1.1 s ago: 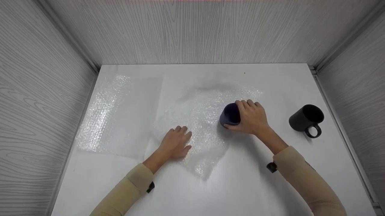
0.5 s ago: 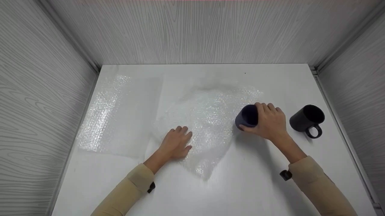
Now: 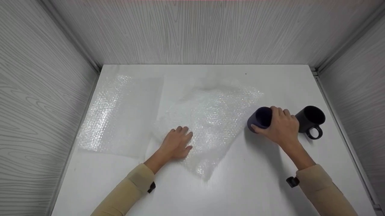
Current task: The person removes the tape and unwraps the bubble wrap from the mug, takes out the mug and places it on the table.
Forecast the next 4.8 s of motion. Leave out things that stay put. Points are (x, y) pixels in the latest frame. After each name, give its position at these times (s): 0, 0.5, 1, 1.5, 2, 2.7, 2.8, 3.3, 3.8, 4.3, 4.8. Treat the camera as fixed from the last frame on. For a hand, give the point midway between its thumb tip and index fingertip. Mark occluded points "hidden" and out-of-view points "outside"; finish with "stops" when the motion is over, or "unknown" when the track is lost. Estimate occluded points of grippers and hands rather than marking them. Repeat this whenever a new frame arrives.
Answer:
dark blue mug: (260, 120) (268, 122) (272, 123) (272, 123) (273, 123) (273, 123) (273, 123) (273, 123) (274, 122) (276, 122) hidden
right hand: (260, 116) (269, 117) (272, 118) (273, 118) (272, 116) (271, 118) (271, 117) (271, 117) (272, 114) (276, 114) unknown

